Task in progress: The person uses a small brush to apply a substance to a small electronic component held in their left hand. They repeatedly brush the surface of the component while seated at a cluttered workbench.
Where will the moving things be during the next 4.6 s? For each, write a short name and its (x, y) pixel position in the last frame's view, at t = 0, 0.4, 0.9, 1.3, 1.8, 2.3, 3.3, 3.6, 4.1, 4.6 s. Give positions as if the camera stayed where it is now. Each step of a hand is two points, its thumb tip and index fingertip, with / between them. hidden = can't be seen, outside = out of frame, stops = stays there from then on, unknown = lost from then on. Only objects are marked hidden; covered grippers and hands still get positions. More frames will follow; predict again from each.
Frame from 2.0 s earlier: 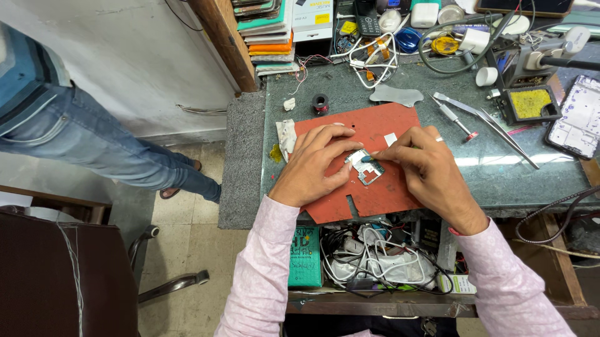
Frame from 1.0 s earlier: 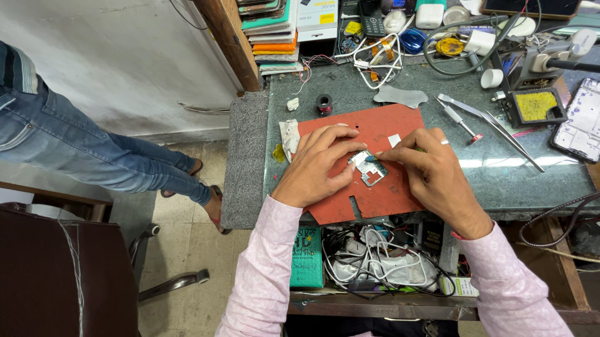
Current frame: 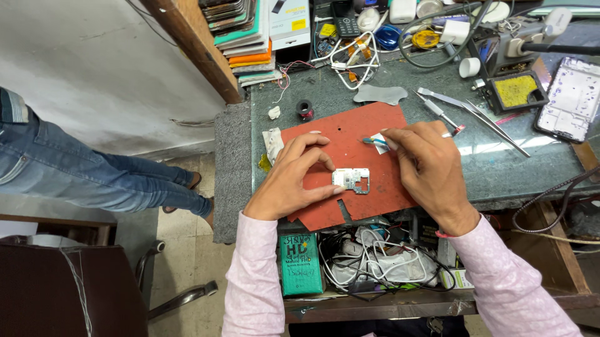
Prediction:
blue and green toothbrush: (386, 144) (385, 144) (389, 143) (370, 169) (361, 187) (360, 183) (362, 183) (367, 189) (368, 191) (364, 187)
right hand: (395, 145)/(387, 133) (396, 152)/(381, 139) (394, 156)/(374, 139) (382, 182)/(373, 164) (367, 212)/(359, 184) (364, 209)/(358, 182) (366, 210)/(362, 183) (368, 216)/(365, 189) (371, 218)/(366, 191) (365, 215)/(361, 189)

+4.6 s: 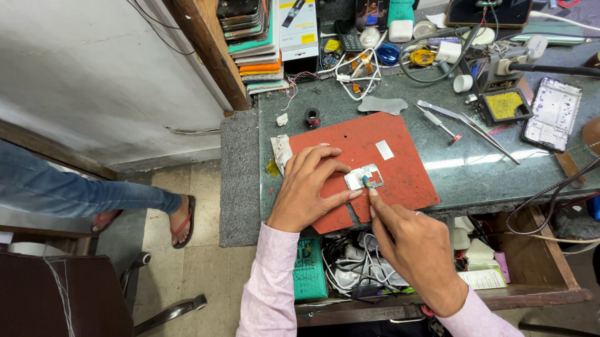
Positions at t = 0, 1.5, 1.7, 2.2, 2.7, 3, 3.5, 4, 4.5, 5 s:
blue and green toothbrush: (373, 191) (366, 188) (368, 195) (368, 195) (369, 195) (366, 187) (367, 187) (369, 188) (393, 157) (396, 143)
right hand: (374, 216)/(370, 192) (368, 212)/(363, 187) (370, 223)/(367, 196) (371, 222)/(367, 196) (372, 222)/(368, 197) (370, 212)/(364, 188) (371, 211)/(365, 188) (373, 213)/(367, 189) (399, 164)/(397, 148) (393, 144)/(391, 137)

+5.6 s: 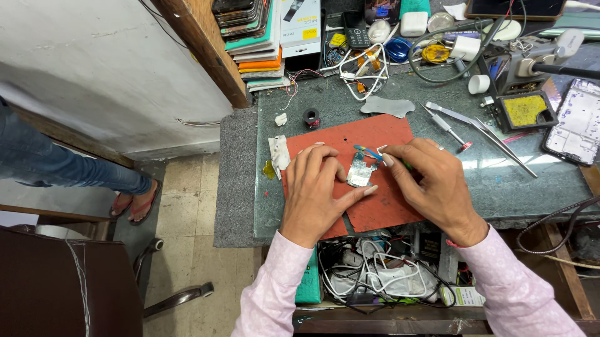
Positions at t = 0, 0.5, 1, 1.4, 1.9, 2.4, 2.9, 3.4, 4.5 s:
blue and green toothbrush: (390, 160) (393, 159) (385, 169) (384, 167) (370, 169) (371, 172) (373, 169) (371, 176) (372, 174)
left hand: (370, 193)/(337, 181) (362, 203)/(350, 153) (362, 196)/(348, 155) stops
right hand: (387, 161)/(386, 151) (395, 157)/(392, 151) (378, 177)/(379, 168) (382, 172)/(379, 163) (379, 178)/(372, 166) (389, 177)/(372, 167) (395, 173)/(375, 165) (386, 178)/(370, 173) (389, 176)/(373, 172)

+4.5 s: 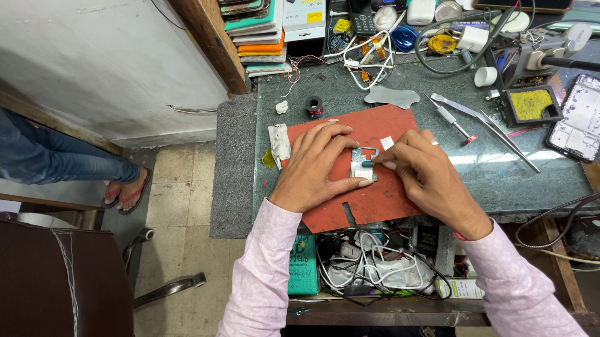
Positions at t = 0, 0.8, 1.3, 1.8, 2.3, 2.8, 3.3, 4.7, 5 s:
blue and green toothbrush: (378, 164) (379, 160) (378, 159) (377, 160) (376, 164) (376, 163) (368, 154) stops
right hand: (395, 167)/(379, 161) (402, 166)/(381, 157) (396, 164)/(381, 155) (397, 165)/(380, 158) (391, 167)/(375, 162) (392, 167)/(375, 162) (392, 158)/(372, 151) (388, 164)/(365, 154) (389, 162)/(362, 150)

